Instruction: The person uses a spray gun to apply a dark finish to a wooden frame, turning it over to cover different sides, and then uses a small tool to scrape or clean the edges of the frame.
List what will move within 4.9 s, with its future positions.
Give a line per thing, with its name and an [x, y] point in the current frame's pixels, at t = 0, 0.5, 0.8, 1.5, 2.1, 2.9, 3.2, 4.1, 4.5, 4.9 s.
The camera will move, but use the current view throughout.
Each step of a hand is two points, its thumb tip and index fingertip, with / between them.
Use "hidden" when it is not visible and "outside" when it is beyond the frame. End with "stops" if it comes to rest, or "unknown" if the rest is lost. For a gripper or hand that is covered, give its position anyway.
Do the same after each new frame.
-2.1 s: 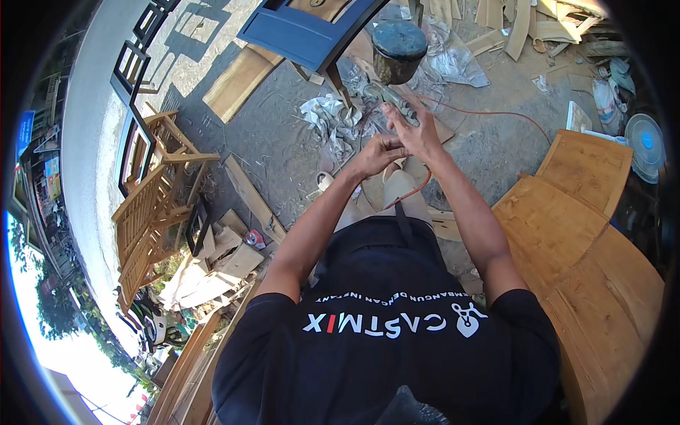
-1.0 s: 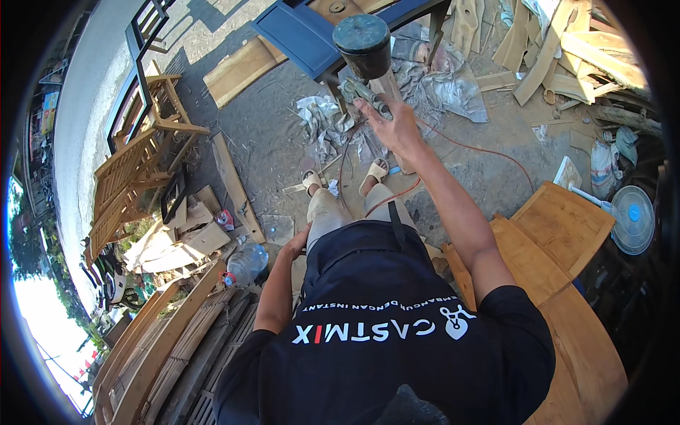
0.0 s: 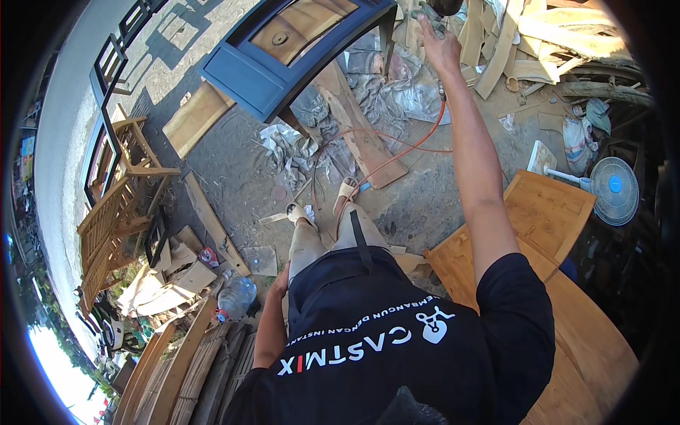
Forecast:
spray gun with paint cup: [439, 15] [376, 99] [328, 143] [399, 76] [453, 36] [336, 105] [365, 59] [369, 65] [274, 79] [227, 42]
orange air hose: [412, 147] [364, 217] [337, 239] [388, 192] [421, 146] [397, 194] [400, 189] [367, 204] [281, 218] [256, 179]
left hand: [287, 260]/[298, 266] [282, 252]/[286, 253] [271, 259]/[272, 253] [287, 256]/[290, 252] [292, 253]/[295, 256] [303, 241]/[299, 242] [302, 235]/[299, 234] [270, 229]/[273, 226] [221, 220]/[224, 215] [223, 238]/[227, 234]
right hand: [418, 17]/[433, 34] [361, 119]/[360, 126] [315, 169]/[322, 164] [383, 89]/[381, 100] [439, 41]/[435, 51] [347, 132]/[348, 125] [351, 82]/[359, 78] [357, 90]/[371, 102] [254, 101]/[281, 109] [210, 61]/[238, 66]

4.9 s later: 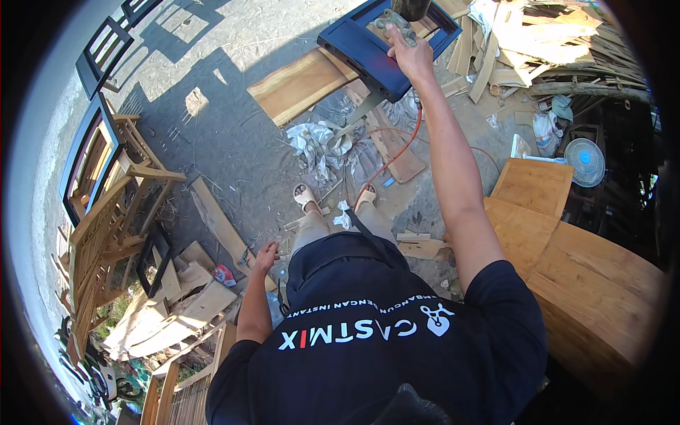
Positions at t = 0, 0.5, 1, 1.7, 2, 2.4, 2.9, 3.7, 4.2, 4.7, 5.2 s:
spray gun with paint cup: [404, 21] [465, 91] [413, 45] [448, 87] [460, 106] [397, 45] [405, 61] [403, 103] [311, 60] [387, 135] [350, 107]
orange air hose: [404, 149] [420, 209] [408, 176] [416, 210] [420, 225] [405, 178] [405, 193] [364, 217] [264, 175] [290, 204] [272, 192]
left hand: [277, 243]/[275, 241] [276, 222]/[274, 219] [279, 226]/[276, 223] [275, 226]/[273, 223] [278, 216]/[276, 213] [277, 229]/[276, 225] [275, 232]/[273, 229] [249, 208]/[251, 215] [180, 185]/[183, 189] [201, 175]/[204, 177] [201, 174]/[203, 175]
right hand: [387, 29]/[391, 45] [450, 97]/[452, 115] [398, 51]/[402, 71] [434, 93]/[435, 113] [446, 114]/[446, 125] [384, 54]/[390, 70] [391, 71]/[398, 89] [384, 113]/[391, 120] [286, 72]/[297, 88] [364, 129]/[362, 140] [327, 108]/[331, 117]

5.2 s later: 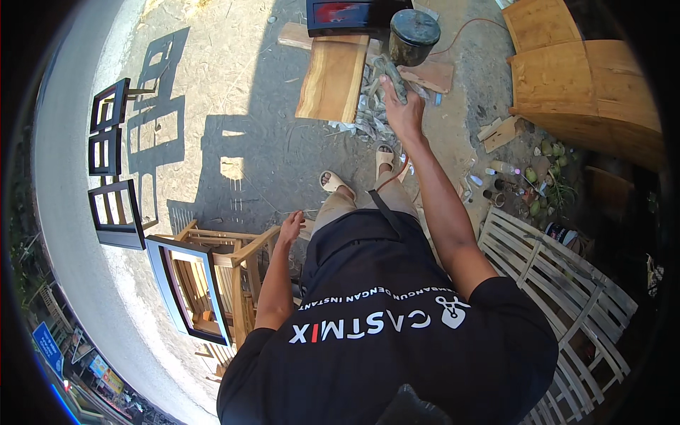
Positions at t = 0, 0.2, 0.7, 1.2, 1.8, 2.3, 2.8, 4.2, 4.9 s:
spray gun with paint cup: [398, 65] [358, 59] [399, 39] [435, 32] [437, 10] [375, 1] outside outside outside
orange air hose: [395, 176] [379, 175] [394, 174] [418, 160] [472, 116] [461, 82] [433, 28] [474, 11] outside
left hand: [301, 211]/[301, 211] [296, 214]/[297, 213] [294, 216]/[294, 216] [298, 203]/[298, 203] [350, 187]/[348, 190] [355, 171]/[354, 175] [342, 175]/[344, 181] [389, 146]/[390, 153] [396, 150]/[397, 156]
right hand: [384, 79]/[389, 84] [343, 80]/[352, 82] [380, 50]/[389, 59] [417, 39]/[425, 53] [430, 22]/[435, 31] [386, 15]/[388, 25] outside outside outside

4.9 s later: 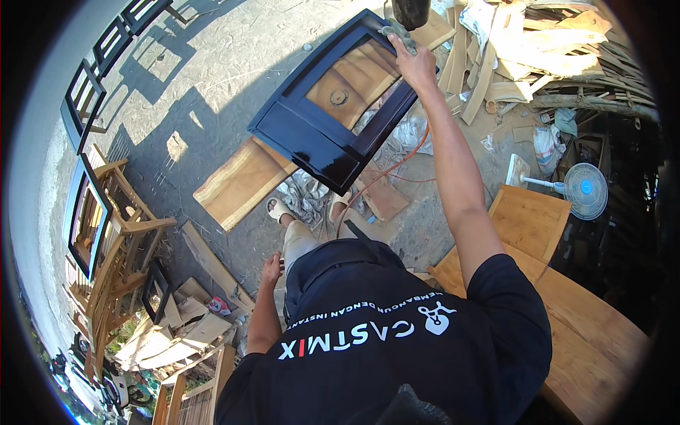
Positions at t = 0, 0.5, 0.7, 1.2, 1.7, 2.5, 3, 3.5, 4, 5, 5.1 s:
spray gun with paint cup: [405, 30] [458, 89] [447, 77] [406, 57] [356, 97] [421, 35] [358, 68] [374, 66] [398, 91] [365, 61] [383, 78]
orange air hose: [402, 161] [421, 208] [419, 201] [416, 176] [408, 194] [412, 162] [404, 190] [406, 187] [460, 131] [452, 116] [465, 118]
left hand: [278, 252]/[280, 253] [267, 239]/[268, 240] [270, 239]/[271, 240] [287, 260]/[288, 262] [295, 260]/[296, 264] [295, 264]/[301, 269] [299, 261]/[300, 263] [286, 262]/[286, 263] [361, 249]/[359, 253] [421, 247]/[419, 248] [427, 243]/[427, 243]
right hand: [390, 37]/[400, 48] [444, 93]/[450, 102] [434, 85]/[439, 96] [397, 72]/[397, 73] [362, 122]/[357, 119] [407, 46]/[408, 55] [356, 91]/[362, 95] [378, 89]/[372, 91] [417, 105]/[408, 106] [383, 74]/[374, 81] [402, 89]/[403, 93]

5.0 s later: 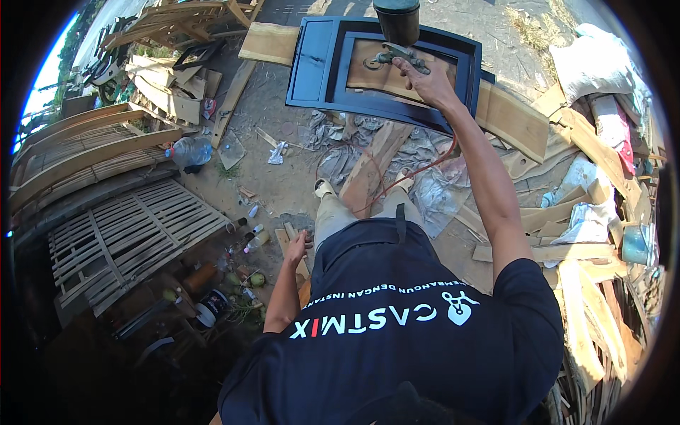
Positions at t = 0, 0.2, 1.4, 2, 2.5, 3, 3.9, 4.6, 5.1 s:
spray gun with paint cup: [401, 47] [397, 70] [340, 64] [355, 24] [417, 52] [535, 115] [541, 93] [531, 103] [537, 59]
orange air hose: [421, 169] [428, 184] [410, 196] [416, 159] [460, 183] [514, 233] [529, 195] [532, 201] [539, 185]
left hand: [305, 229]/[308, 232] [312, 234]/[316, 239] [338, 253]/[341, 253] [360, 250]/[363, 248] [371, 236]/[371, 232] [490, 215]/[477, 188] [473, 236]/[464, 248] [482, 245]/[477, 256] [490, 237]/[485, 247]
right hand: [394, 63]/[399, 72] [396, 88]/[408, 104] [339, 82]/[357, 90] [348, 44]/[368, 55] [410, 69]/[421, 83] [537, 134]/[512, 133] [547, 114]/[540, 120] [541, 125]/[532, 125] [541, 77]/[533, 84]

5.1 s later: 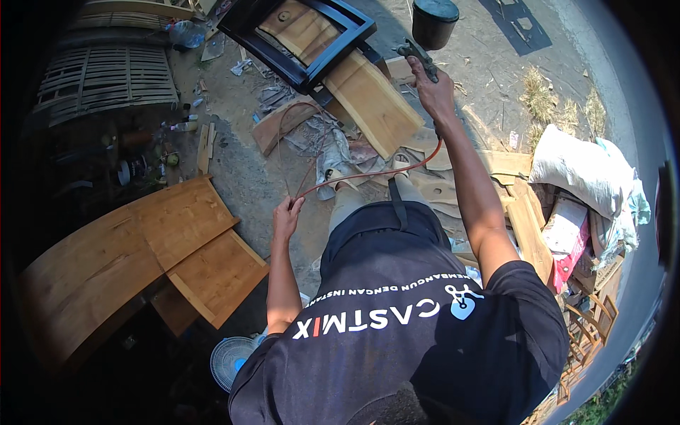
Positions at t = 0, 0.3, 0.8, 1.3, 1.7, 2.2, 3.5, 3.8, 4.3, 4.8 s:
spray gun with paint cup: [425, 48] [381, 82] [366, 89] [430, 35] [366, 36] [299, 8] [280, 15] outside [271, 5] [298, 33]
orange air hose: [365, 175] [356, 190] [358, 193] [383, 167] [374, 158] [378, 93] [388, 71] [368, 60] [377, 66] [394, 82]
left hand: [302, 198]/[297, 207] [299, 209]/[294, 218] [302, 214]/[297, 223] [318, 194]/[309, 202] [320, 189]/[309, 199] [349, 169]/[346, 189] [376, 155]/[383, 176] [377, 147]/[382, 167] [370, 158]/[376, 177] [375, 163]/[382, 180]
right hand: [409, 61]/[414, 76] [372, 102]/[382, 109] [363, 110]/[372, 113] [418, 48]/[423, 65] [368, 51]/[382, 65] [305, 17]/[324, 22] [291, 19]/[307, 20] [256, 8]/[277, 9] [278, 10]/[300, 13] [312, 35]/[334, 35]

